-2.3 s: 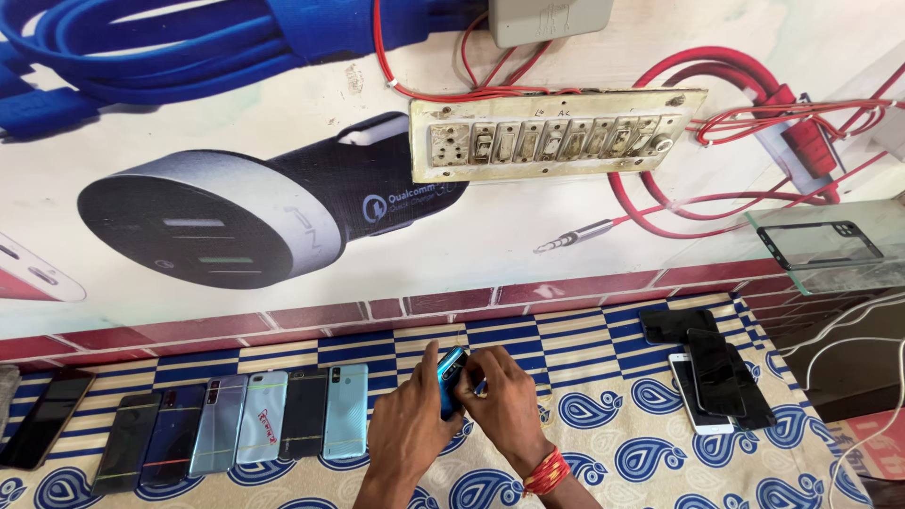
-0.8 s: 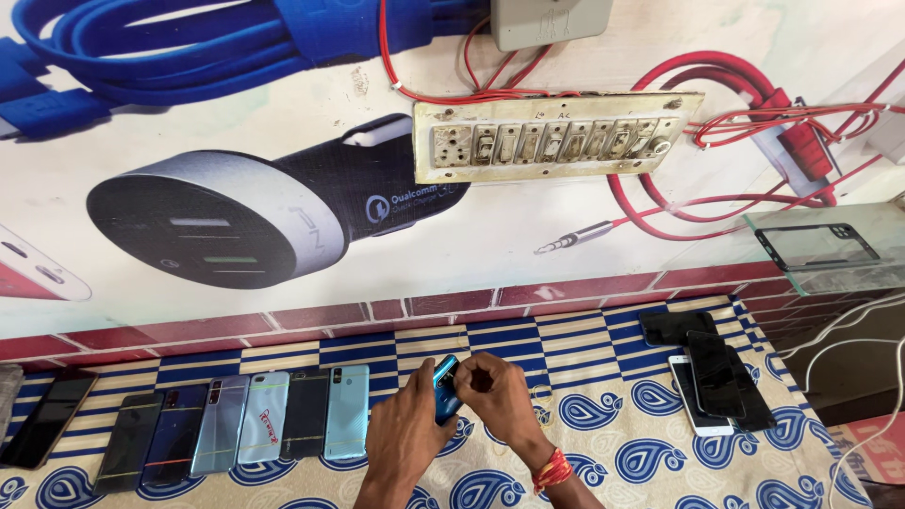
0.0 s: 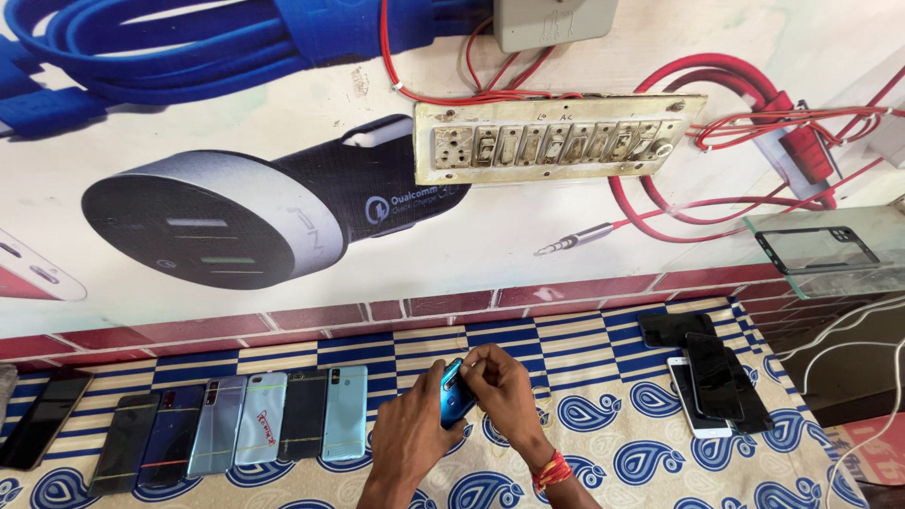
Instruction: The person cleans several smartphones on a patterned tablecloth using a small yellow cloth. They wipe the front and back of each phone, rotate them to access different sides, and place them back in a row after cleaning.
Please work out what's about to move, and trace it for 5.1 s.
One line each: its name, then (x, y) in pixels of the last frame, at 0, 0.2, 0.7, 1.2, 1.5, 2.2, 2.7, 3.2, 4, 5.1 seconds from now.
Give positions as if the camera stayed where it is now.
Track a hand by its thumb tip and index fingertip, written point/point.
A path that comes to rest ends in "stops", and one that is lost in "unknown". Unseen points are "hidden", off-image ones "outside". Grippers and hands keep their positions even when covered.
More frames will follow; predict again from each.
glossy blue smartphone: (454, 396) (458, 397) (446, 393) (442, 390) (457, 395) (451, 397) (455, 410) (449, 410) (444, 417) (453, 421)
left hand: (463, 430)/(439, 361) (466, 429)/(442, 362) (469, 411)/(433, 350) (470, 402)/(431, 350) (483, 416)/(443, 352) (484, 399)/(442, 362) (440, 366)/(450, 379) (433, 367)/(445, 361) (437, 377)/(438, 365) (448, 376)/(445, 356)
right hand: (464, 369)/(464, 369) (473, 364)/(473, 365) (484, 355)/(488, 368) (479, 379)/(485, 391) (525, 336)/(512, 332) (473, 373)/(474, 373) (477, 370)/(475, 372) (496, 347)/(479, 364) (479, 410)/(467, 376) (455, 400)/(457, 384)

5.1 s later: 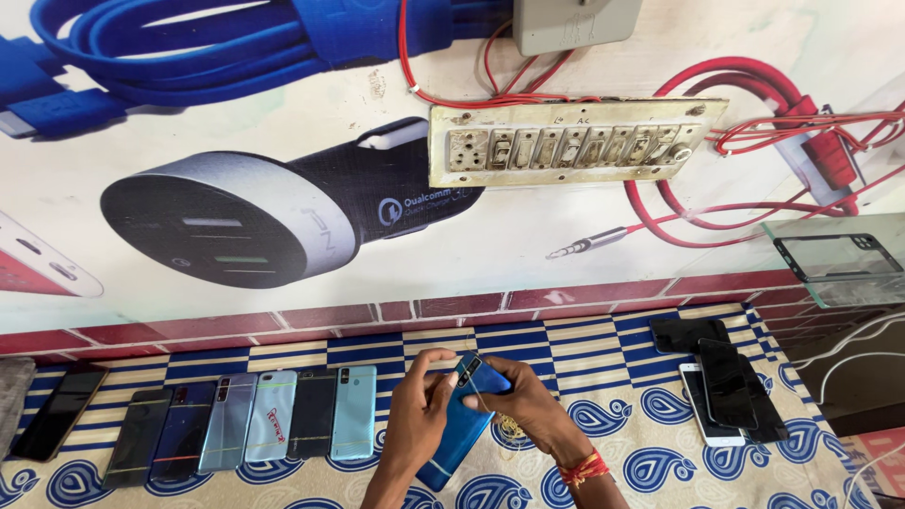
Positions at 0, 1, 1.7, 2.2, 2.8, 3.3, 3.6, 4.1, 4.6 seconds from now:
glossy blue smartphone: (461, 423) (470, 421) (456, 421) (435, 406) (438, 395) (448, 392) (449, 394) (466, 396) (471, 392)
yellow rubber band: hidden hidden hidden (487, 384) (502, 348) (490, 370) (485, 371) (487, 376) (473, 382)
left hand: (456, 378)/(454, 358) (469, 378)/(464, 376) (473, 397)/(451, 373) (444, 377)/(424, 364) (443, 367)/(422, 357) (463, 376)/(440, 360) (470, 396)/(450, 365) (477, 413)/(473, 371) (474, 410)/(465, 374)
right hand: (464, 403)/(466, 386) (475, 385)/(483, 391) (476, 373)/(471, 390) (506, 369)/(507, 408) (517, 375)/(516, 325) (530, 350)/(481, 334) (520, 365)/(494, 337) (467, 408)/(473, 364) (459, 408)/(468, 381)

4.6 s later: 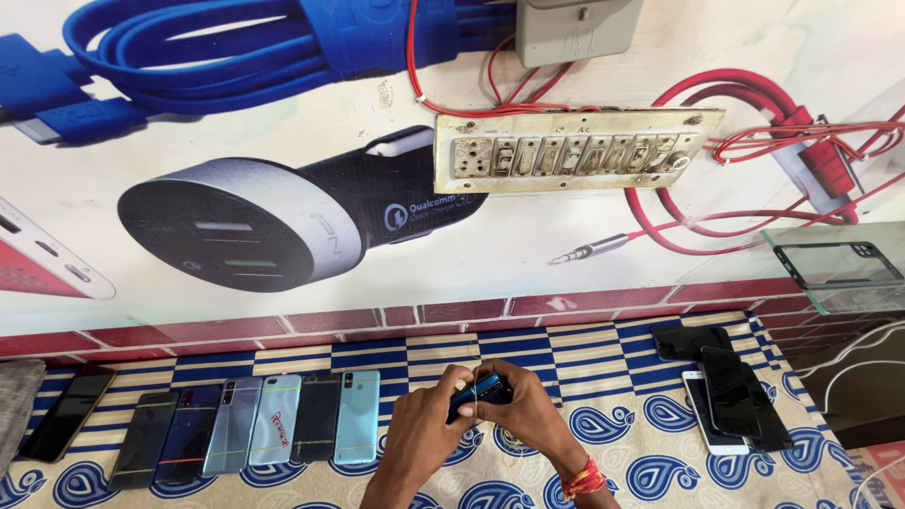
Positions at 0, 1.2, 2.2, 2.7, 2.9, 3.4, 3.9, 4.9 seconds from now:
glossy blue smartphone: (474, 397) (460, 410) (463, 394) (461, 412) (461, 417) (461, 418) (461, 417) (474, 413)
yellow rubber band: (475, 387) (468, 374) (456, 365) hidden hidden hidden hidden (465, 370)
left hand: (476, 415)/(468, 379) (468, 380)/(454, 359) (446, 376)/(446, 388) (450, 394)/(438, 346) (448, 396)/(437, 349) (438, 382)/(442, 348) (443, 390)/(442, 352) (437, 381)/(437, 343)
right hand: (462, 413)/(470, 386) (492, 366)/(478, 370) (442, 438)/(474, 345) (445, 456)/(459, 363) (445, 453)/(454, 367) (452, 457)/(458, 373) (454, 457)/(457, 376) (500, 381)/(452, 405)

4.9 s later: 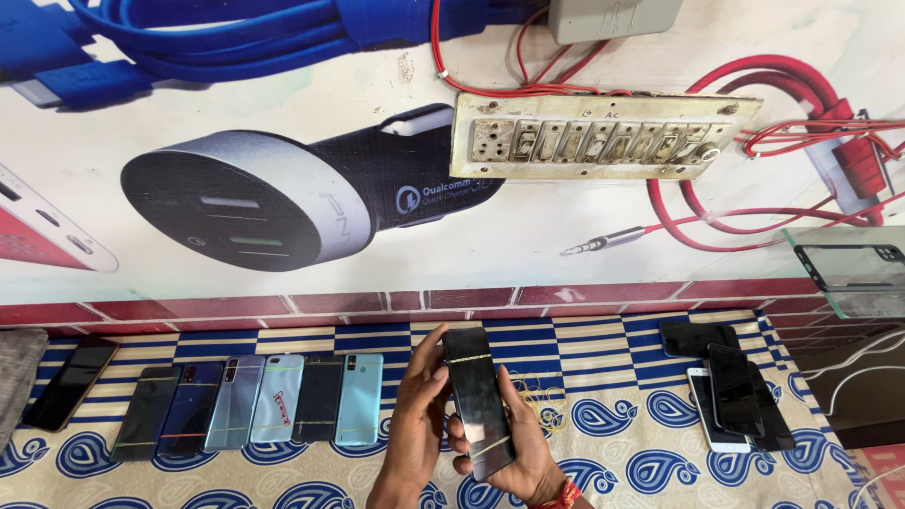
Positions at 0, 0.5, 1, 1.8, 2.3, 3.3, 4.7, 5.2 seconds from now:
glossy blue smartphone: (477, 402) (472, 404) (465, 409) (468, 412) (466, 408) (450, 399) (398, 392) (409, 390)
yellow rubber band: (470, 358) (465, 362) (460, 366) (461, 369) (460, 367) (446, 370) (397, 366) (412, 365)
left hand: (441, 369)/(442, 329) (436, 366)/(463, 324) (426, 371)/(461, 332) (428, 379)/(457, 335) (432, 376)/(450, 340) (444, 435)/(441, 405) (394, 412)/(382, 396) (386, 420)/(382, 391)
right hand: (504, 370)/(454, 392) (498, 370)/(444, 396) (495, 371)/(437, 396) (491, 376)/(442, 403) (491, 375)/(442, 399) (459, 407)/(463, 377) (437, 425)/(428, 434) (437, 426)/(425, 437)

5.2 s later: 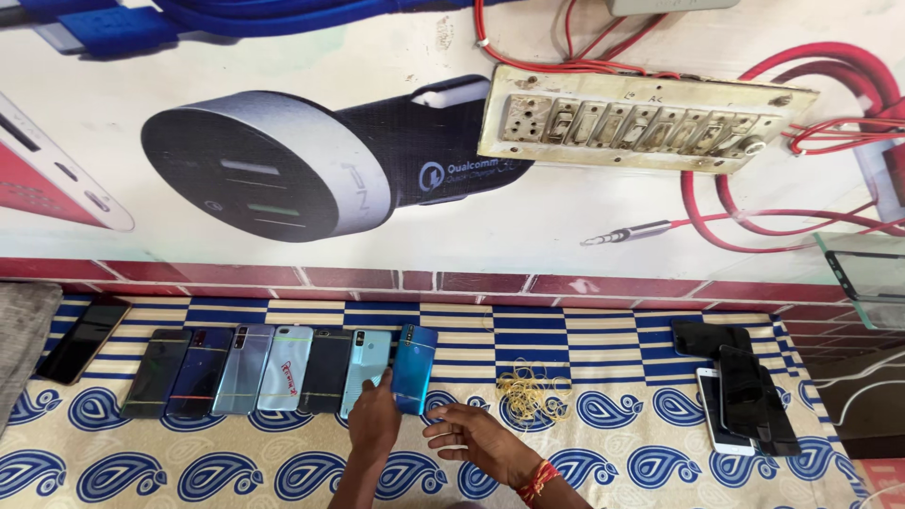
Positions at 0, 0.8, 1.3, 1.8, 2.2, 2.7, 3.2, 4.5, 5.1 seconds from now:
dark navy smartphone: (325, 373) (325, 373) (325, 373) (325, 373) (325, 373) (325, 373) (325, 373) (323, 364) (307, 370)
left hand: (388, 397)/(386, 369) (434, 388)/(401, 353) (433, 389)/(391, 373) (431, 393)/(390, 384) (428, 394)/(384, 393) (349, 391)/(358, 406) (349, 390)/(356, 403) (324, 373)/(287, 374) (288, 388)/(286, 384)
right hand: (439, 407)/(427, 416) (439, 401)/(428, 413) (438, 397)/(428, 409) (434, 405)/(444, 390) (416, 420)/(419, 383) (411, 423)/(419, 377) (416, 414)/(415, 374) (396, 407)/(410, 370) (398, 408)/(412, 370)

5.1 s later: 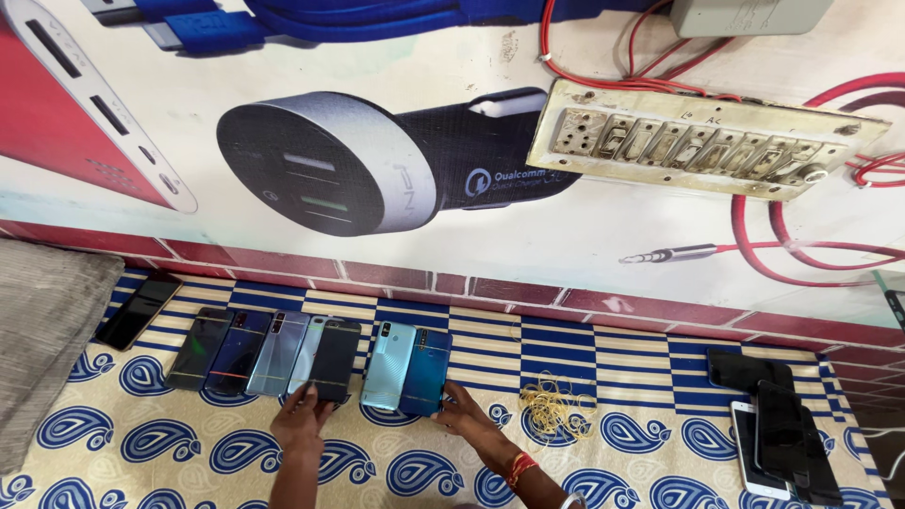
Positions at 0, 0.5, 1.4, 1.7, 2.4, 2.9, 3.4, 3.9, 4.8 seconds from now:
dark navy smartphone: (334, 361) (351, 362) stops
left hand: (315, 376)/(312, 371) (331, 376)/(327, 375) (370, 385)/(325, 381) (372, 392)/(331, 406) (375, 391)/(362, 401) (401, 387)/(371, 378) (420, 388)/(395, 379) (424, 367)/(390, 341) (391, 376)/(394, 308)
right hand: (419, 408)/(435, 372) (421, 408)/(433, 373) (430, 399)/(435, 372) (427, 402)/(435, 372) (437, 390)/(447, 365) (439, 387)/(440, 375) (437, 378)/(437, 371) (432, 384)/(434, 371) (436, 388)/(429, 379)

